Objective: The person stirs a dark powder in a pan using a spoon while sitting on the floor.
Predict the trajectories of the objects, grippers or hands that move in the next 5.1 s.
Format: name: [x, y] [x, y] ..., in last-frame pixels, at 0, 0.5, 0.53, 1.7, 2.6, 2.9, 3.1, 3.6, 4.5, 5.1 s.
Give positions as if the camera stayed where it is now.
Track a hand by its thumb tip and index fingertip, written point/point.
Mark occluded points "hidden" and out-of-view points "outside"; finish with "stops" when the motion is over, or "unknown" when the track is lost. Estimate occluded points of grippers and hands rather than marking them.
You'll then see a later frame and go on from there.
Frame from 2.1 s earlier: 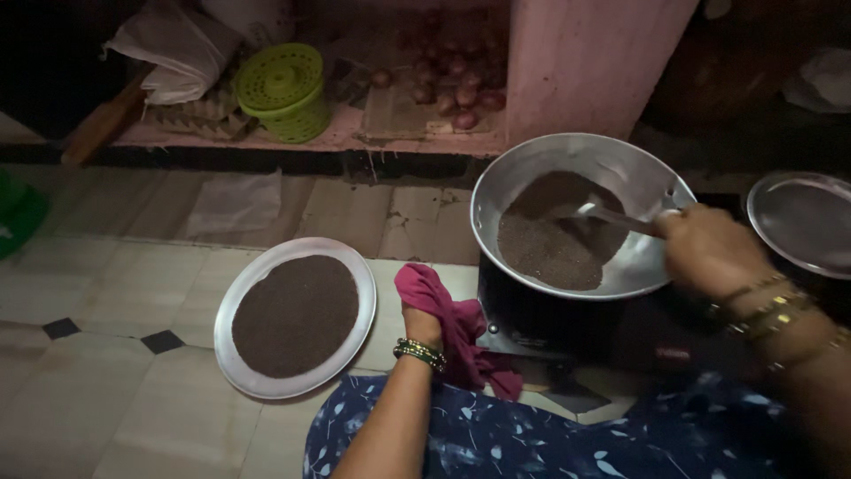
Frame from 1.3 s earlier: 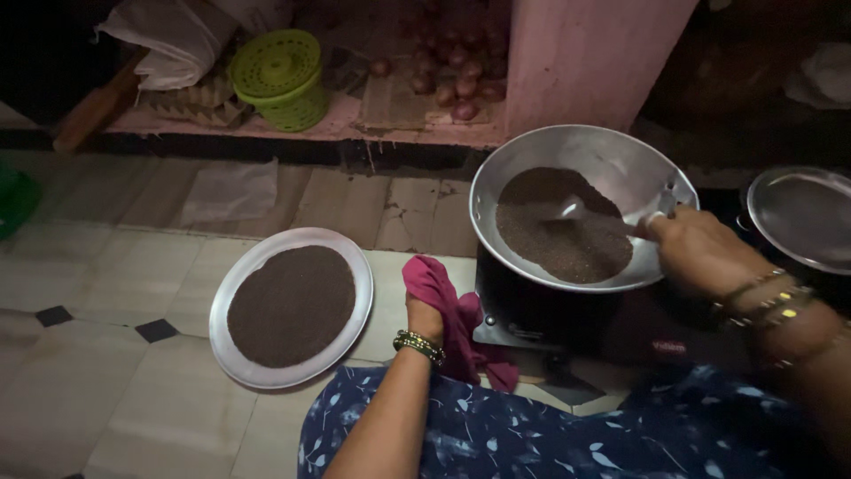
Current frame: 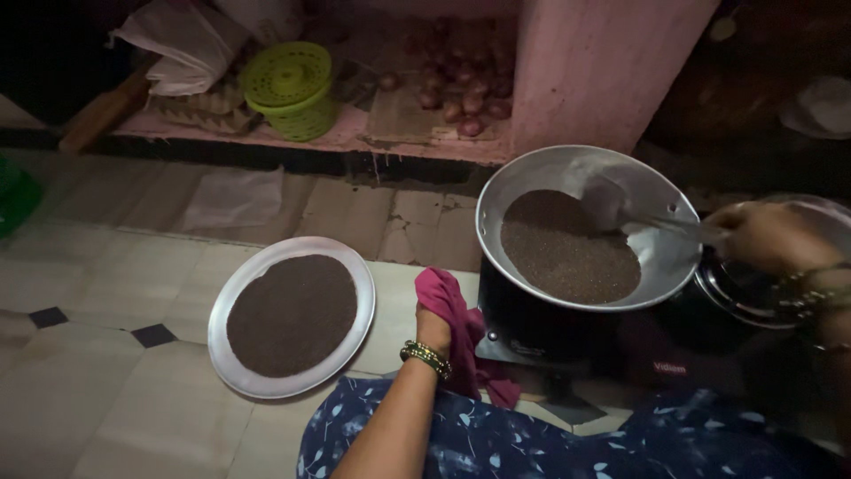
long metal spoon: [654, 221] [638, 292] [639, 294] [598, 245] [668, 265] [646, 245] [707, 223] [620, 270] [615, 214] [616, 266]
magenta cloth: [461, 334] [464, 335] [464, 335] [466, 332] [475, 332] [483, 331] [484, 335] [484, 336] [505, 339] [471, 341]
left hand: [448, 294]/[448, 287] [446, 285]/[453, 282] [446, 285]/[453, 282] [452, 287]/[456, 282] [470, 289]/[463, 296] [473, 294]/[475, 293] [481, 299]/[475, 291] [482, 300]/[480, 295] [501, 329]/[492, 299] [542, 377]/[557, 369]
right hand: [718, 248]/[710, 228] [740, 262]/[726, 270] [741, 263]/[727, 270] [689, 247]/[668, 240] [748, 250]/[739, 266] [743, 250]/[735, 260] [763, 233]/[757, 239] [714, 284]/[698, 279] [676, 239]/[663, 223] [710, 287]/[691, 276]

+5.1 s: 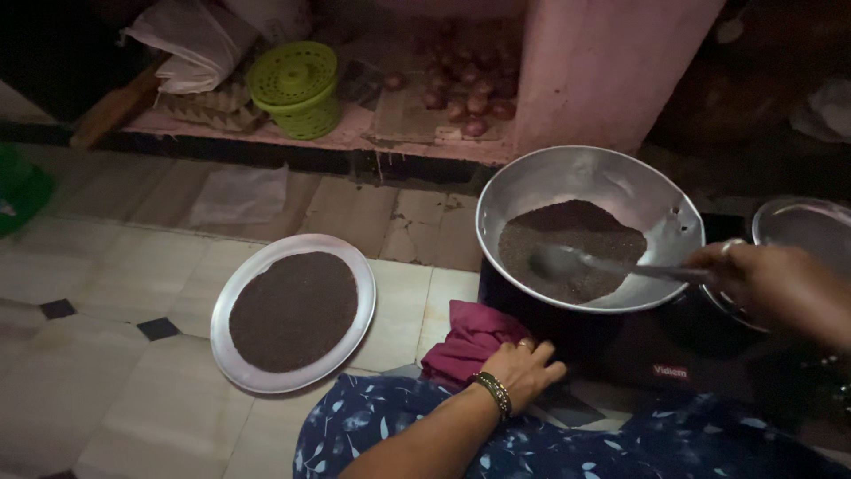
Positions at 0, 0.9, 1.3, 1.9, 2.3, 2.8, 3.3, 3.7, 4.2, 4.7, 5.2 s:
long metal spoon: [618, 267] [618, 269] [640, 249] [593, 279] [685, 240] [590, 263] [679, 239] [604, 237] [597, 267] [673, 275] [665, 254]
left hand: [542, 378]/[556, 370] [543, 384]/[561, 378] [543, 394]/[561, 391] [539, 403]/[550, 400] [544, 406]/[551, 406] [543, 402]/[559, 400] [544, 404]/[557, 403] [545, 403]/[563, 404] [546, 403]/[558, 402] [543, 405]/[551, 405] [547, 399]/[558, 396]
right hand: [713, 290]/[694, 279] [695, 308]/[674, 283] [721, 287]/[705, 268] [670, 311]/[646, 290] [757, 266]/[745, 257] [666, 301]/[641, 278] [747, 290]/[736, 268] [666, 274]/[646, 255] [673, 303]/[653, 281] [759, 303]/[739, 292] [729, 303]/[709, 284]

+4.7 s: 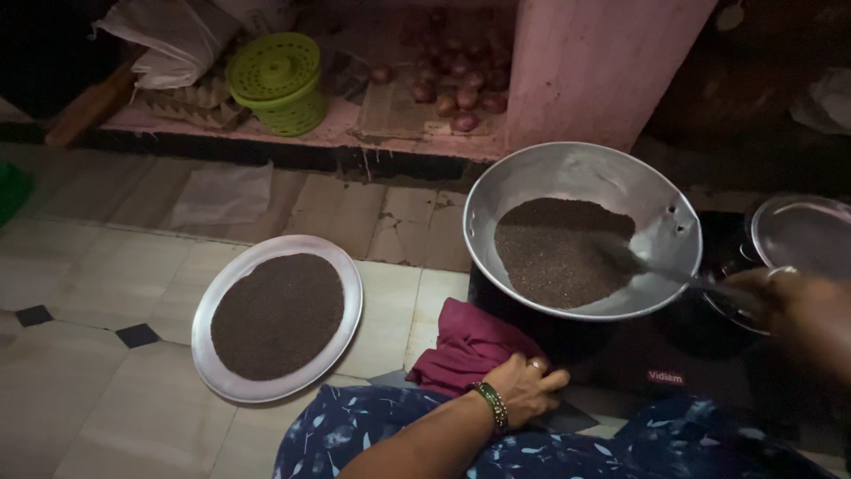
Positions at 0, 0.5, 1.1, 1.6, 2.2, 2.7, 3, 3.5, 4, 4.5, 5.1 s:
long metal spoon: [672, 275] [663, 255] [591, 241] [637, 270] [666, 282] [635, 287] [677, 224] [594, 261] [685, 221] [589, 250] [678, 235]
magenta cloth: [464, 345] [464, 345] [477, 363] [443, 349] [442, 347] [453, 362] [452, 348] [443, 345] [445, 345] [447, 347] [434, 345]
left hand: [538, 409]/[547, 409] [542, 404]/[554, 400] [484, 330]/[437, 303] [405, 297]/[415, 290] [410, 299]/[419, 299] [434, 301]/[447, 313] [433, 302]/[444, 303] [439, 304]/[426, 289] [429, 290]/[426, 284] [402, 292]/[411, 306] [378, 278]/[388, 277]
right hand: [760, 305]/[739, 293] [730, 307]/[709, 286] [656, 265]/[642, 253] [707, 277]/[686, 268] [745, 279]/[730, 279] [709, 275]/[686, 277] [750, 253]/[735, 225] [679, 291]/[665, 275] [768, 261]/[754, 236] [667, 257]/[653, 258] [762, 266]/[758, 247]

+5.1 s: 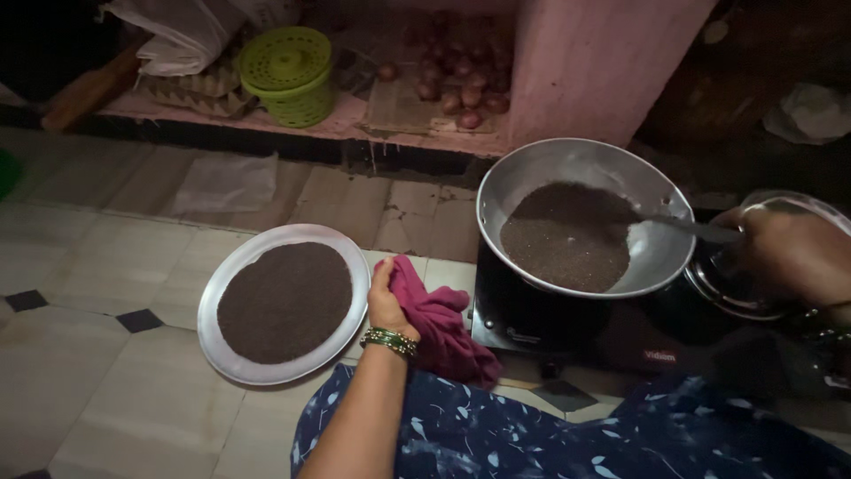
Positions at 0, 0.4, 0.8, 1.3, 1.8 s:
long metal spoon: [668, 222] [625, 265] [624, 234] [613, 208] [622, 263]
left hand: [385, 259]/[394, 259] [381, 254]/[396, 252] [416, 263]/[417, 263] [436, 287]/[426, 290] [424, 262]/[417, 263]
right hand: [744, 249]/[739, 233] [722, 288]/[705, 273] [701, 263]/[693, 254] [677, 236]/[659, 220] [715, 284]/[689, 273]

